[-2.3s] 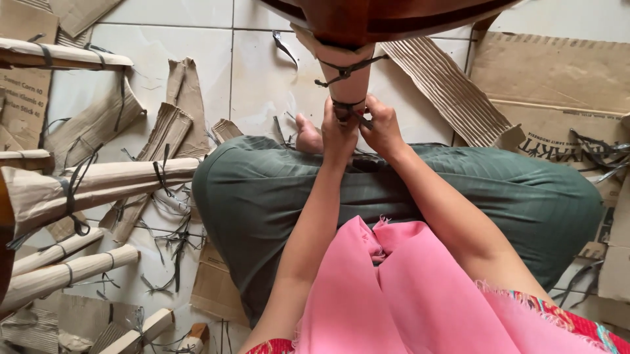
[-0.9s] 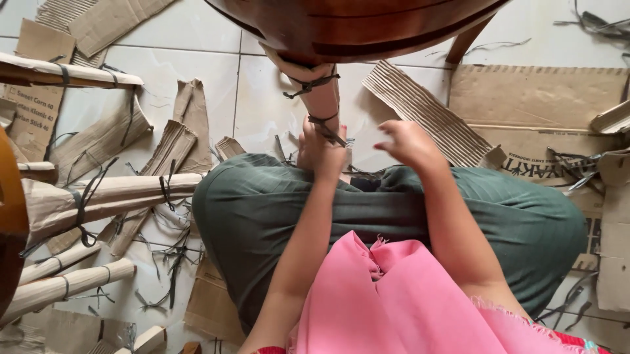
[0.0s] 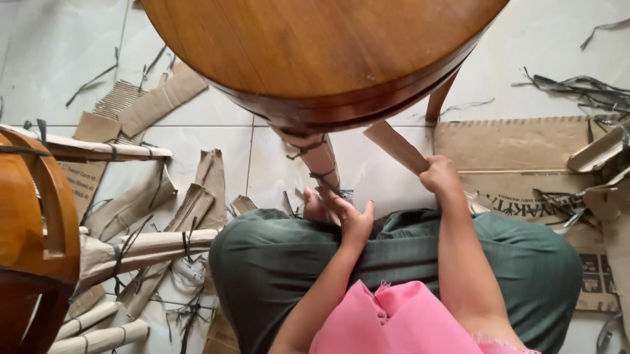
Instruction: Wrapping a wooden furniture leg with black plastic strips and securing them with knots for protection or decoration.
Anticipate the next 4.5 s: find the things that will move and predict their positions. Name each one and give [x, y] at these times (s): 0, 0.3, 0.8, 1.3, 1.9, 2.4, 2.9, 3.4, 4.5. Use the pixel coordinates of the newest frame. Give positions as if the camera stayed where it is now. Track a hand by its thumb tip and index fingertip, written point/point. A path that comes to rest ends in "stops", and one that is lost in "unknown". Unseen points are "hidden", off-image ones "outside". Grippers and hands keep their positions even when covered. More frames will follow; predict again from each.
round wooden chair: [320, 54] [320, 54] [322, 60] [318, 52] [304, 45] [264, 48] [300, 63] [302, 68] [263, 113]
corrugated cardboard strip: [408, 154] [448, 139] [489, 113] [473, 94] [457, 75] [418, 86] [408, 158] [399, 178] [410, 179]
left hand: [371, 203]/[324, 185] [364, 193]/[311, 179] [338, 165]/[312, 152] [349, 175]/[300, 169] [330, 167]/[313, 153] [283, 166]/[255, 146] [271, 174]/[246, 149] [271, 175]/[250, 153] [390, 195]/[390, 194]
right hand: [428, 174]/[418, 166] [456, 163]/[455, 162] [438, 103]/[444, 102] [445, 96]/[448, 90] [440, 80]/[450, 71] [403, 93]/[423, 81] [401, 154]/[419, 152] [394, 175]/[412, 173] [416, 185]/[425, 183]

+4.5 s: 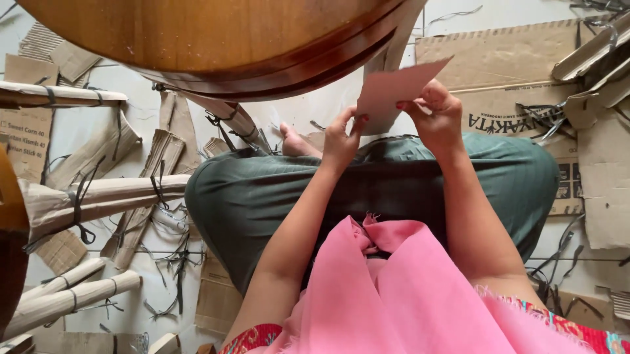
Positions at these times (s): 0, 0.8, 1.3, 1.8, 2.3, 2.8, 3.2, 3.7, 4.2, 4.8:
corrugated cardboard strip: [389, 95] [376, 77] [378, 78] [385, 84] stops
bunch of black plastic strips: hidden hidden hidden hidden [537, 293] [537, 293] [508, 271] [530, 262] [484, 198] [349, 141]
left hand: [368, 117]/[368, 115] [369, 104]/[359, 100] [371, 106]/[344, 79] [370, 123]/[337, 115] [552, 217]/[565, 224] [525, 290]/[549, 289] [511, 284]/[539, 265] [507, 272]/[544, 269] [497, 209]/[545, 187] [335, 152]/[344, 129]
right hand: [395, 100]/[405, 96] [396, 76]/[399, 78] [389, 92]/[397, 95] [412, 102]/[429, 104] [577, 214]/[581, 226] [552, 306]/[585, 331] [504, 272]/[522, 279] [523, 270]/[527, 262] [509, 200]/[496, 191] [366, 151]/[367, 143]

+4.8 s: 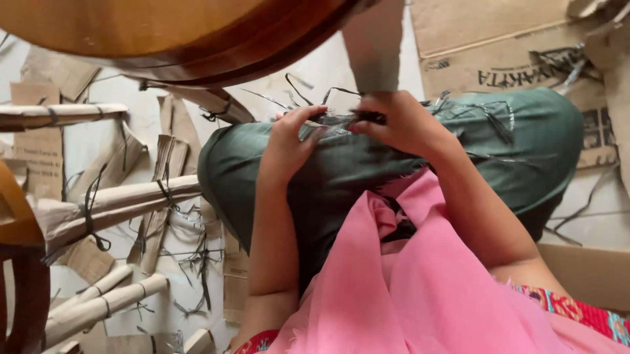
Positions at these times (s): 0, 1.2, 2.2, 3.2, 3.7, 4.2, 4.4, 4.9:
bunch of black plastic strips: [340, 120] [353, 111] [357, 108] [369, 109] stops
black plastic strip: hidden hidden [377, 82] [515, 19] outside [391, 16] [390, 15] [397, 17]
left hand: [325, 133]/[330, 108] [350, 102]/[349, 96] [343, 87]/[342, 82] [336, 91]/[335, 84] [325, 59]/[322, 50] [315, 63]/[315, 56] [311, 68]/[312, 61] [318, 86]/[322, 82]
right hand: [355, 127]/[356, 119] [356, 120]/[358, 111] [375, 111]/[376, 116] [566, 35]/[564, 35] outside outside/[411, 21] outside/[396, 22] [411, 27]/outside

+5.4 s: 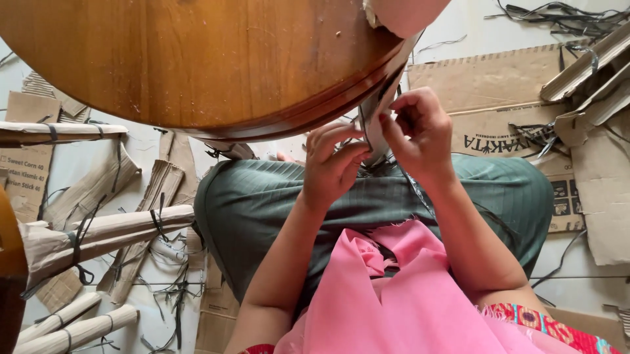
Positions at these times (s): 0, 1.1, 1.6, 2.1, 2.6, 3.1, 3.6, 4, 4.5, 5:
corrugated cardboard strip: [380, 113] [387, 98] stops
black plastic strip: [366, 123] [390, 122] [399, 111] [388, 115] [388, 117] [371, 118] [375, 125] [375, 129] [377, 111] [396, 109]
left hand: [371, 151]/[368, 149] [383, 124]/[392, 114] [378, 119]/[395, 117] [382, 122]/[393, 107] [376, 121]/[385, 110] [359, 116]/[368, 103] [375, 129]/[377, 127] [362, 149]/[368, 149] [351, 128]/[358, 128] [386, 106]/[397, 90]
right hand: [385, 115]/[396, 109] [388, 132]/[399, 128] [396, 152]/[420, 117] [391, 117]/[387, 122] [400, 134]/[383, 131] [389, 122]/[380, 122] [380, 127]/[381, 130] [389, 123]/[385, 129] [399, 86]/[398, 94] [398, 115]/[407, 119]

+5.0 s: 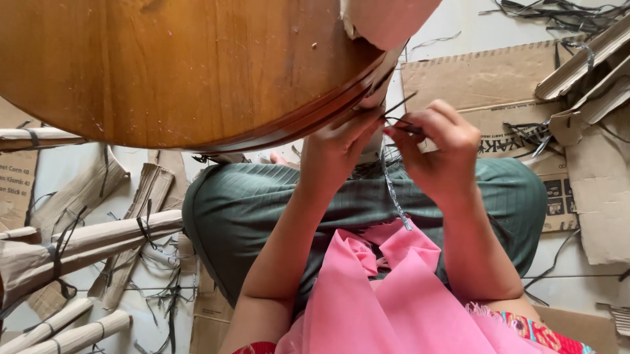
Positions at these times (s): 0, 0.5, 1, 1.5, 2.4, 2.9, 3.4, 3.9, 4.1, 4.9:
corrugated cardboard strip: [374, 103] [374, 103] [374, 103] [374, 103] [374, 103] [374, 103] [374, 103] [374, 103] [373, 107] [374, 157]
black plastic strip: [386, 116] [369, 119] [376, 119] [367, 119] [362, 118] [365, 120] [360, 121] [367, 118] [369, 118] [372, 151]
left hand: [375, 114]/[386, 98] [361, 129]/[377, 118] [359, 128]/[368, 118] [357, 122]/[359, 111] [366, 132]/[351, 121] [363, 123]/[363, 121] [356, 129]/[343, 119] [363, 128]/[353, 115] [368, 125]/[359, 118] [349, 151]/[345, 133]
right hand: [388, 122]/[397, 126] [373, 124]/[372, 120] [389, 117]/[388, 119] [375, 120]/[370, 123] [370, 120]/[365, 120] [367, 122]/[367, 125] [375, 122]/[372, 126] [362, 129]/[388, 75] [352, 124]/[367, 87] [368, 167]/[372, 142]

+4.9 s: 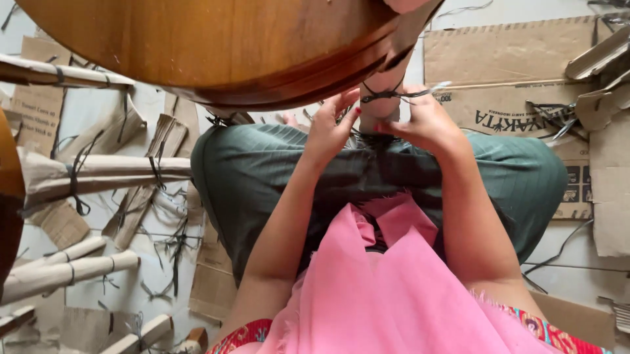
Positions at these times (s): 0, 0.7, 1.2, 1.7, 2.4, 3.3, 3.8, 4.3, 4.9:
corrugated cardboard strip: [382, 98] [362, 119] stops
bunch of black plastic strips: [374, 143] [356, 157] [360, 144] [342, 175] [365, 236] [353, 153] [357, 184] [358, 216] [357, 216]
left hand: [360, 107]/[357, 89] [363, 147]/[362, 147] [353, 143]/[358, 135] [340, 183]/[338, 159] [355, 246]/[357, 232] [359, 147]/[347, 130] [356, 183]/[348, 160] [343, 208]/[342, 204] [350, 211]/[347, 208]
right hand: [377, 122]/[383, 98] [330, 157]/[374, 146] [360, 148]/[363, 137] [344, 183]/[340, 181] [376, 233]/[369, 226] [360, 140]/[372, 158] [352, 184]/[372, 172] [367, 229]/[384, 187] [372, 200]/[367, 199]

